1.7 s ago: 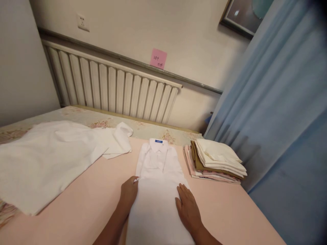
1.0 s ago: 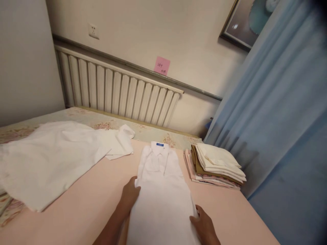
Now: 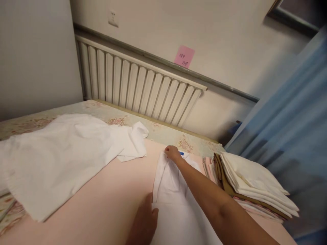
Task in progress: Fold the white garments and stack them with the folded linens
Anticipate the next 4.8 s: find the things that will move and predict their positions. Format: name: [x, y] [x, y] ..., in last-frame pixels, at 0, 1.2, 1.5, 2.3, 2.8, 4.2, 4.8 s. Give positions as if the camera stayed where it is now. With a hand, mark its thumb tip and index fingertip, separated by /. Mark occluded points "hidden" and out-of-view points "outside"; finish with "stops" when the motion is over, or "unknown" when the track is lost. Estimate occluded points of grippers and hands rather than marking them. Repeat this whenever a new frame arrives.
white collared shirt with blue label: [176, 203] [172, 203] [174, 205] [183, 203] [186, 207] [181, 203] [179, 198]
left hand: [152, 209]/[152, 194] [152, 207]/[148, 191] [152, 206]/[148, 190] [157, 208]/[155, 192] [176, 233]/[176, 211] [172, 230]/[168, 208] [167, 229]/[166, 209]
right hand: [163, 151]/[165, 151] [164, 151]/[161, 146] [162, 168]/[161, 161] outside/[176, 219] outside/[194, 221] [195, 196]/[197, 185] [195, 180]/[196, 174]

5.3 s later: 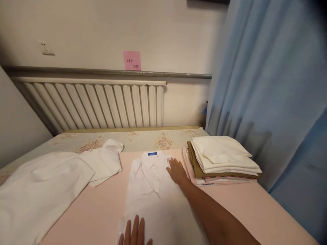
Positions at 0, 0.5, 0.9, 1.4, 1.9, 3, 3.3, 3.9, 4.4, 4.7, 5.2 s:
white collared shirt with blue label: [155, 201] [155, 200] [154, 207] [157, 217] [158, 227] stops
right hand: [167, 169]/[168, 162] [168, 165]/[170, 160] [169, 212]/[167, 196] outside/[167, 232] outside/[169, 234] outside/[167, 235] outside/[167, 235] stops

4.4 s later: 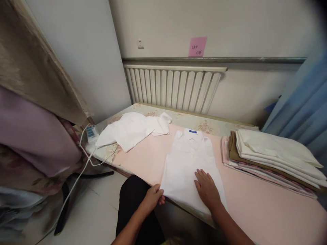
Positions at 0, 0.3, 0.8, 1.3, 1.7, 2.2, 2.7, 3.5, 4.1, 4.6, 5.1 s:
left hand: [165, 189]/[163, 193] [166, 189]/[162, 193] [168, 180]/[167, 182] [169, 173]/[169, 167] [186, 172]/[185, 162] [179, 164]/[176, 156] [179, 163]/[176, 155] [185, 180]/[184, 169] [183, 192]/[186, 180] [163, 192]/[170, 183] [162, 189]/[169, 183]
right hand: [197, 180]/[195, 173] [197, 180]/[195, 173] [197, 180]/[195, 173] [198, 180]/[195, 172] [198, 179]/[196, 169] [201, 172]/[203, 165] [201, 173]/[202, 166] [208, 194]/[208, 183] [209, 194]/[208, 183] [209, 196]/[208, 185] [220, 216]/[213, 203]

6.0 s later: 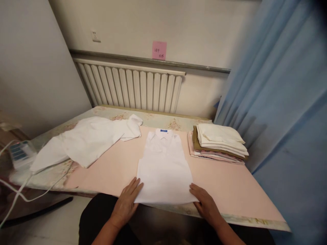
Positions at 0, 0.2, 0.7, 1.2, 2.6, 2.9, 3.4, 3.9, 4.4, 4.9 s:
left hand: [134, 198]/[143, 184] [137, 193]/[144, 180] [141, 178]/[147, 168] [143, 178]/[150, 168] [147, 156]/[145, 162] [145, 161]/[145, 163] [140, 173]/[140, 172] [168, 169]/[169, 161] [171, 172]/[172, 164] [171, 172]/[172, 163]
right hand: [195, 199]/[189, 190] [193, 195]/[188, 184] [187, 180]/[182, 171] [186, 182]/[180, 172] unknown

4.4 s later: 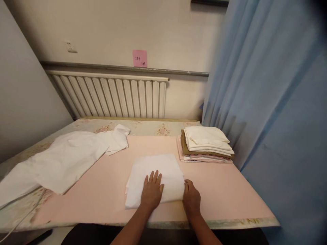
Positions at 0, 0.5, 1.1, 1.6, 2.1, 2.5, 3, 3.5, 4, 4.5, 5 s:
left hand: [161, 184]/[162, 174] [161, 184]/[161, 174] [160, 185]/[161, 175] [140, 191]/[139, 183] [128, 203]/[127, 199] [130, 203]/[128, 198] [124, 201]/[126, 196] [154, 185]/[154, 175] [148, 184]/[147, 173] [146, 183]/[144, 173] [146, 182]/[144, 172]
right hand: [187, 183]/[184, 181] [181, 181]/[178, 176] [166, 183]/[164, 174] [167, 184]/[167, 174] [167, 183]/[167, 174] [167, 183]/[167, 175] [167, 183]/[167, 174] [167, 183]/[167, 174] [167, 184]/[167, 175] [164, 178]/[165, 169] [158, 169]/[159, 161]

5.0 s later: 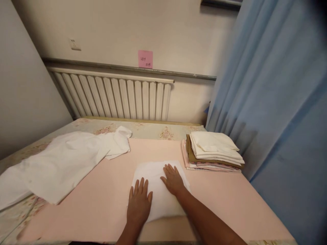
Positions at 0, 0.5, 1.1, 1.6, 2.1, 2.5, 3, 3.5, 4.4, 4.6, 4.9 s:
left hand: [150, 192]/[148, 180] [150, 192]/[147, 180] [154, 180]/[151, 170] [147, 171]/[143, 165] [153, 188]/[151, 178] [152, 193]/[149, 181] stops
right hand: [162, 176]/[164, 168] [171, 173]/[174, 167] [170, 182]/[170, 174] [170, 182]/[170, 173] [170, 182]/[170, 174] [171, 182]/[170, 175] [155, 205]/[156, 191] [159, 212]/[162, 193] [165, 221]/[168, 201] [168, 221]/[170, 201] [173, 220]/[174, 202]

